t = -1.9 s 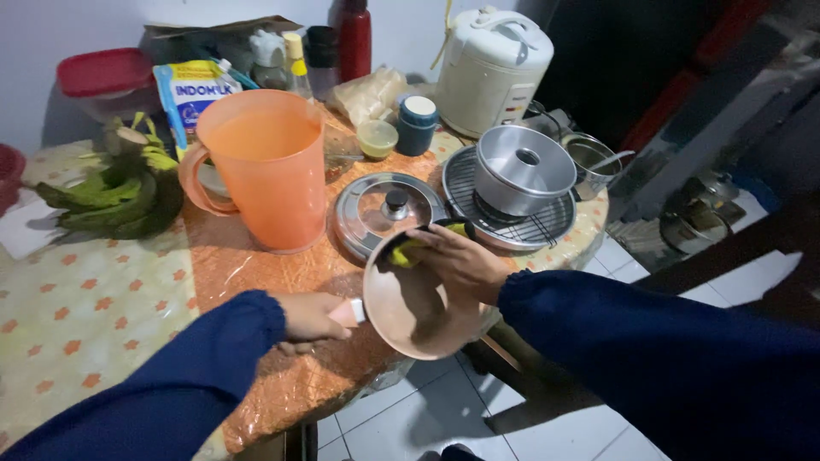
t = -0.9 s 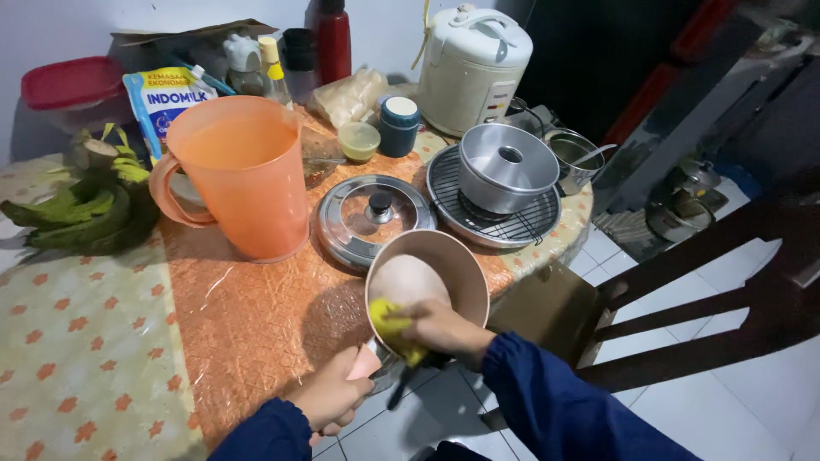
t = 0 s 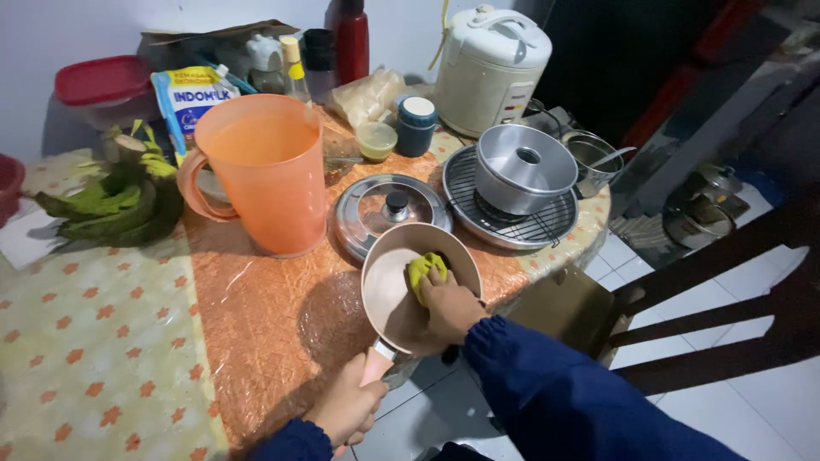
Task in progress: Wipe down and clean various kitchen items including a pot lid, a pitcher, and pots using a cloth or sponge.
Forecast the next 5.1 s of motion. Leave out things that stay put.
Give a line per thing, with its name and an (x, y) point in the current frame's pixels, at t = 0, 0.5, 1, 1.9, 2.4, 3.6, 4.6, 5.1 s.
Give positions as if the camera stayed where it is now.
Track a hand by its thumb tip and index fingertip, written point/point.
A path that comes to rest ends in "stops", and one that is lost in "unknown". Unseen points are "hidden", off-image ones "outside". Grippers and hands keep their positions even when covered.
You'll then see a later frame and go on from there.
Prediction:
pink saucepan: (415, 292) (409, 269) (410, 263) (401, 246) (388, 256) (385, 257) (400, 247) (410, 259)
yellow and black cloth: (425, 274) (378, 290) (424, 305) (511, 293) (414, 235) (456, 269) (382, 231) (435, 193)
left hand: (383, 390)/(382, 375) (362, 351)/(360, 333) (365, 337)/(348, 332) (399, 337)/(387, 333) (404, 329)/(389, 328) (363, 357)/(359, 337) (348, 311)/(345, 302) (369, 342)/(370, 327)
right hand: (426, 324)/(424, 278) (385, 296)/(365, 266) (424, 265)/(415, 265) (512, 286)/(508, 278) (433, 288)/(423, 239) (466, 270)/(458, 239) (416, 270)/(384, 244) (460, 225)/(436, 184)

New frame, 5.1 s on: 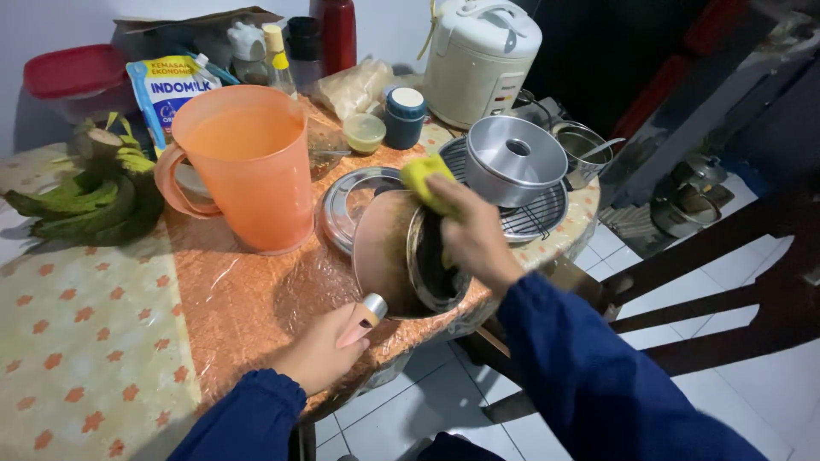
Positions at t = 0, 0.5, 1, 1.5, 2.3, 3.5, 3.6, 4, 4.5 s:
pink saucepan: (405, 256) (403, 253) (391, 265) (360, 259) (345, 278) (219, 322) (208, 316) (186, 289) (177, 269)
yellow and black cloth: (430, 190) (404, 265) (444, 229) (392, 272) (427, 279) (385, 308) (379, 307) (358, 302) (338, 296)
left hand: (364, 341)/(365, 326) (375, 352)/(370, 342) (362, 365)/(371, 344) (347, 360)/(346, 337) (325, 380)/(317, 382) (271, 393)/(250, 412) (259, 393)/(244, 403) (238, 361)/(220, 370) (230, 334)/(208, 348)
right hand: (456, 222)/(431, 180) (441, 307)/(407, 273) (450, 261)/(444, 215) (425, 312)/(393, 277) (443, 283)/(425, 274) (399, 306)/(383, 304) (393, 306)/(377, 305) (376, 300)/(356, 312) (350, 293)/(333, 302)

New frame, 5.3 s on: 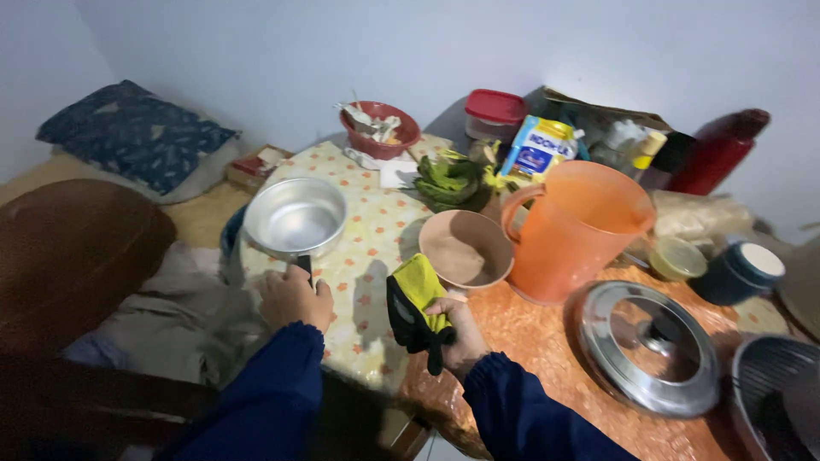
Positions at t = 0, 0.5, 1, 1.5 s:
yellow and black cloth: (416, 305) (374, 286) (370, 283) (406, 310)
silver saucepan with black handle: (296, 220) (293, 216) (291, 219) (311, 198)
left hand: (321, 281)/(306, 278) (307, 274)/(280, 277) (305, 269)/(296, 285) (323, 268)/(311, 279)
right hand: (431, 308)/(411, 303) (384, 287)/(364, 298) (380, 282)/(363, 288) (417, 315)/(399, 313)

